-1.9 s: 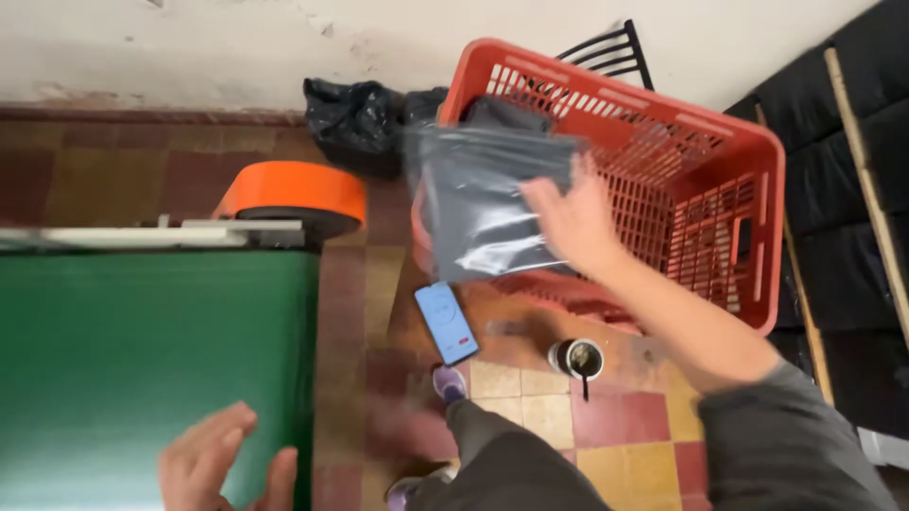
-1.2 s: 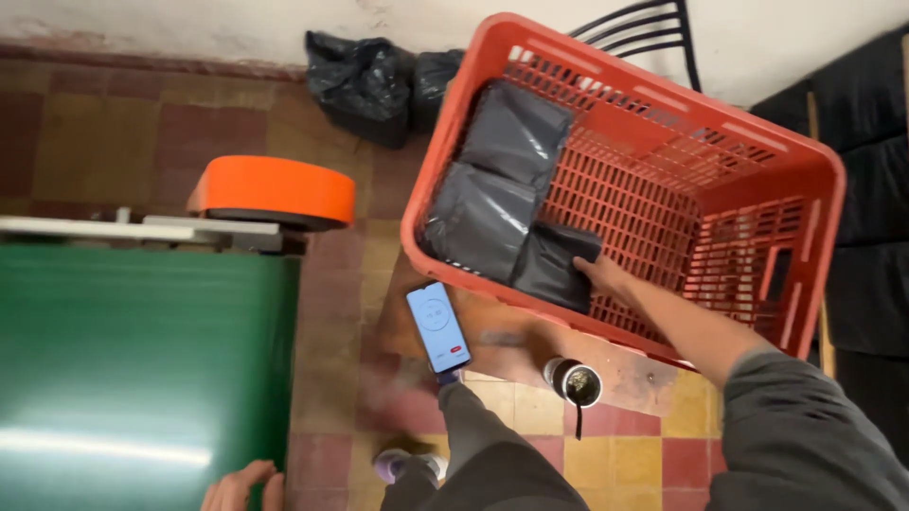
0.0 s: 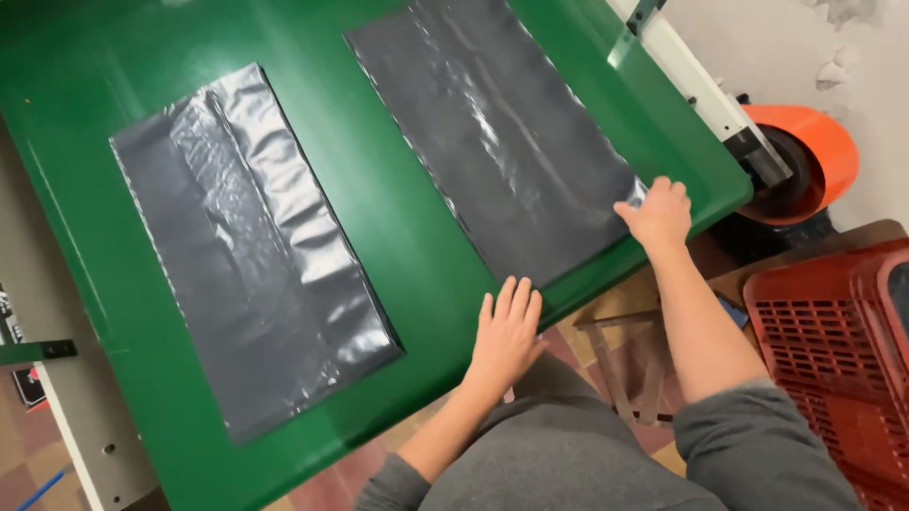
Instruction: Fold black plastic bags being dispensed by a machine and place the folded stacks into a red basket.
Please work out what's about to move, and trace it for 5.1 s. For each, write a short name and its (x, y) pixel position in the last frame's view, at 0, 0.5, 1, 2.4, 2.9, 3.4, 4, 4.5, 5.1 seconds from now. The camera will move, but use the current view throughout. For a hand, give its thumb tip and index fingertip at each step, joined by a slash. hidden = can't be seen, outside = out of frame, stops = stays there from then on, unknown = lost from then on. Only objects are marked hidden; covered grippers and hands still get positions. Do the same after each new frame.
black plastic bag: (494, 139) (495, 150) (451, 202) (463, 224) (514, 244) (539, 237) (608, 191) stops
black plastic bag: (253, 253) (253, 253) (253, 253) (253, 253) (253, 253) (253, 253) outside outside (125, 383)
left hand: (545, 346)/(535, 295) (514, 324)/(508, 316) (349, 175)/(345, 176) (424, 284)/(410, 263) (478, 241)/(485, 266) (456, 251)/(443, 256) (354, 489)/(304, 460) outside (128, 302)/(121, 304)
right hand: (617, 206)/(656, 184) (629, 205)/(637, 178) (513, 110)/(507, 119) (529, 235)/(521, 224) (533, 297)/(509, 294) (560, 266)/(564, 265) (361, 430)/(342, 396) (411, 482)/(393, 478) (264, 217)/(263, 211)

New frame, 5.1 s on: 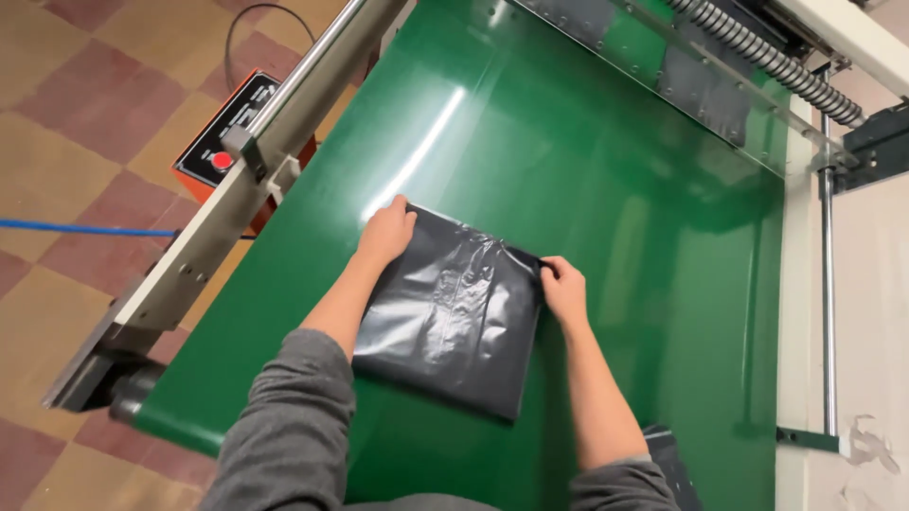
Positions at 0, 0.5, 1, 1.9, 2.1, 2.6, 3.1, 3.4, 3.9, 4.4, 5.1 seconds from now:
black plastic bag: (454, 309) (455, 314) (459, 319) (518, 396) (526, 396) (705, 483) (656, 431) (615, 406) outside outside outside
left hand: (416, 216)/(405, 209) (440, 238)/(426, 232) (385, 257)/(405, 259) (517, 368)/(494, 385) (528, 384)/(512, 364) (729, 469)/(710, 447) (688, 419)/(671, 407) (683, 422)/(662, 392) outside outside outside
right hand: (545, 268)/(544, 261) (511, 266)/(521, 253) (502, 374)/(502, 367) (538, 441)/(535, 448) (550, 435)/(543, 436) outside/(770, 510) (717, 470)/(751, 473) (713, 467)/(759, 464) outside outside outside

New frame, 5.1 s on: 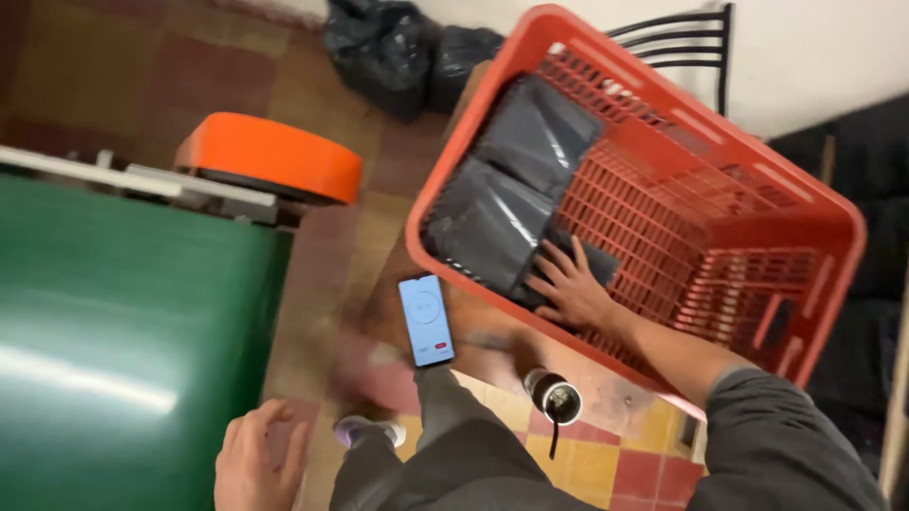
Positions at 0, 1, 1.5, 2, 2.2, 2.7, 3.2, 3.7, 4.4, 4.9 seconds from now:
black plastic bag: hidden outside (21, 407) outside outside (105, 448) outside outside outside (65, 473)
left hand: (301, 425)/(278, 402) (280, 490)/(225, 480) (285, 487)/(211, 489) outside outside outside outside/(51, 491) outside outside (118, 446)/(133, 454)
right hand: (537, 310)/(532, 276) (383, 288)/(377, 270) (283, 278)/(298, 243) (213, 385)/(193, 356) (163, 371)/(181, 379) outside outside (115, 436)/(79, 430) (140, 471)/(76, 461) (201, 396)/(190, 398)

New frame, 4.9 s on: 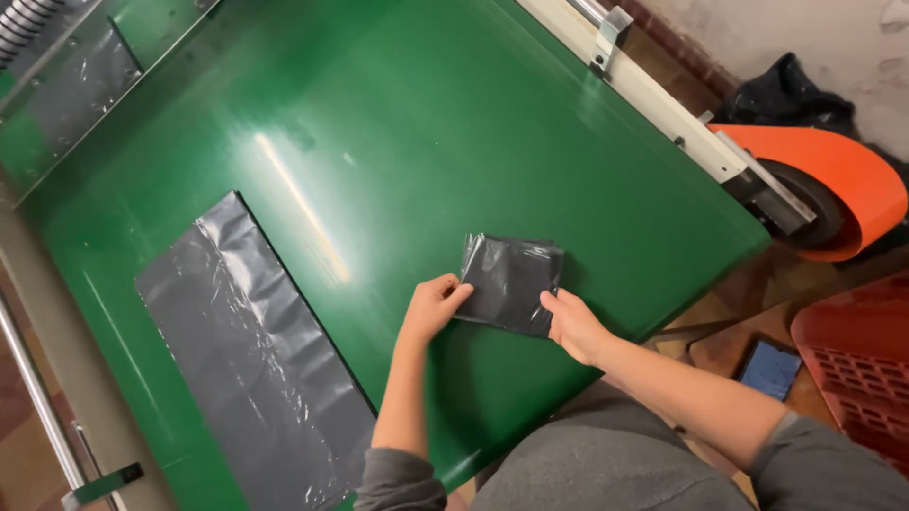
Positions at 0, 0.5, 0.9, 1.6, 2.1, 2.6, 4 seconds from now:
black plastic bag: (508, 284) (517, 291) (480, 381) stops
black plastic bag: (256, 355) (256, 355) (274, 354) (295, 407) (333, 367) (324, 374) (379, 377)
left hand: (467, 284)/(462, 296) (404, 394)/(382, 397) outside/(350, 478) outside (207, 346)/(200, 350) (259, 371)/(233, 367) (337, 373)/(366, 387)
right hand: (540, 295)/(524, 289) (573, 267)/(594, 243) (417, 445)/(406, 395) (440, 474)/(421, 473) (324, 289)/(326, 278) (326, 289)/(322, 272) (416, 403)/(409, 406)

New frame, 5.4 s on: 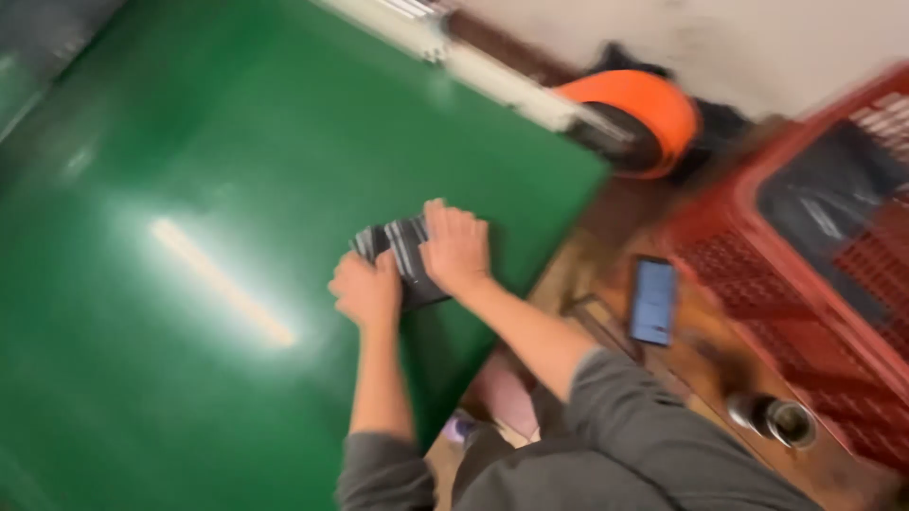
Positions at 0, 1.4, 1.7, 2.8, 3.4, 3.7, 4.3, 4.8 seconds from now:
black plastic bag: (405, 261) (908, 316) hidden hidden hidden hidden hidden hidden
black plastic bag: hidden hidden outside (87, 343) (114, 409) (118, 413) (173, 377) (120, 449)
left hand: (388, 255)/(359, 260) (499, 318)/(484, 295) (459, 360)/(447, 344) (309, 360)/(271, 343) (281, 471)/(270, 465) (109, 409)/(103, 408) (104, 359)/(101, 366) (120, 426)/(181, 371)
right hand: (426, 245)/(432, 199) (836, 237)/(841, 245) (547, 192)/(554, 177) (276, 295)/(307, 302) (399, 321)/(420, 317) (276, 242)/(310, 268) (213, 267)/(194, 238) (225, 319)/(202, 319)

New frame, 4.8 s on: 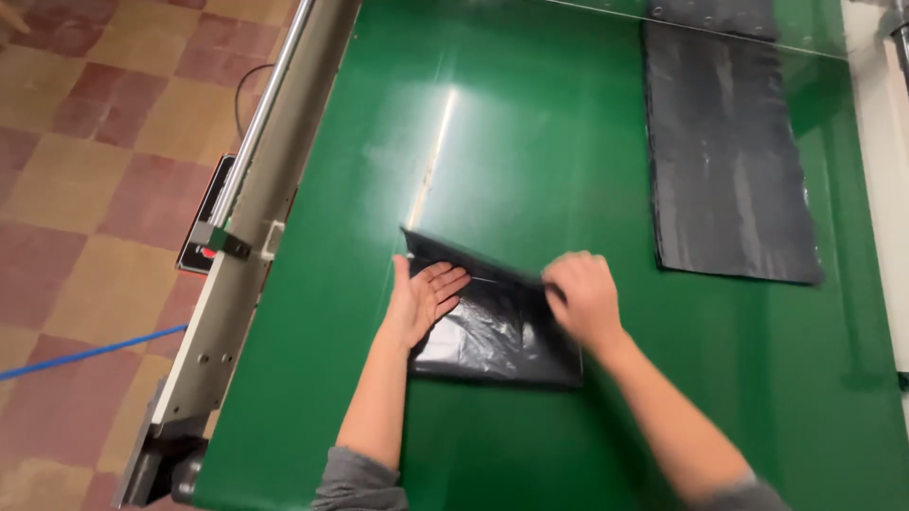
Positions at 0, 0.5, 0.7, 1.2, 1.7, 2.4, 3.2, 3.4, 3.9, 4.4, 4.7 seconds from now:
black plastic bag: (490, 319) (511, 374) (527, 385) (616, 413) (552, 385) (653, 408) stops
black plastic bag: (727, 153) (727, 153) (727, 153) (727, 153) (727, 153) (778, 150) (776, 433) (744, 431) (764, 428) (782, 448) (805, 458)
left hand: (400, 255)/(452, 265) (440, 371)/(436, 339) (455, 386)/(454, 379) (539, 351)/(536, 362) (482, 352)/(466, 316) (738, 289)/(719, 248) (701, 327)/(690, 319) (684, 309)/(669, 302) (727, 398)/(710, 375) (652, 363)/(667, 369) (752, 442)/(773, 399)
right hand: (549, 292)/(547, 280) (557, 379)/(553, 368) (537, 398)/(524, 372) (592, 415)/(581, 393) (735, 306)/(742, 299) (819, 245)/(845, 235) (878, 422)/(894, 423) (835, 393)/(849, 392) (810, 386)/(823, 369) outside (759, 452)/(781, 409)

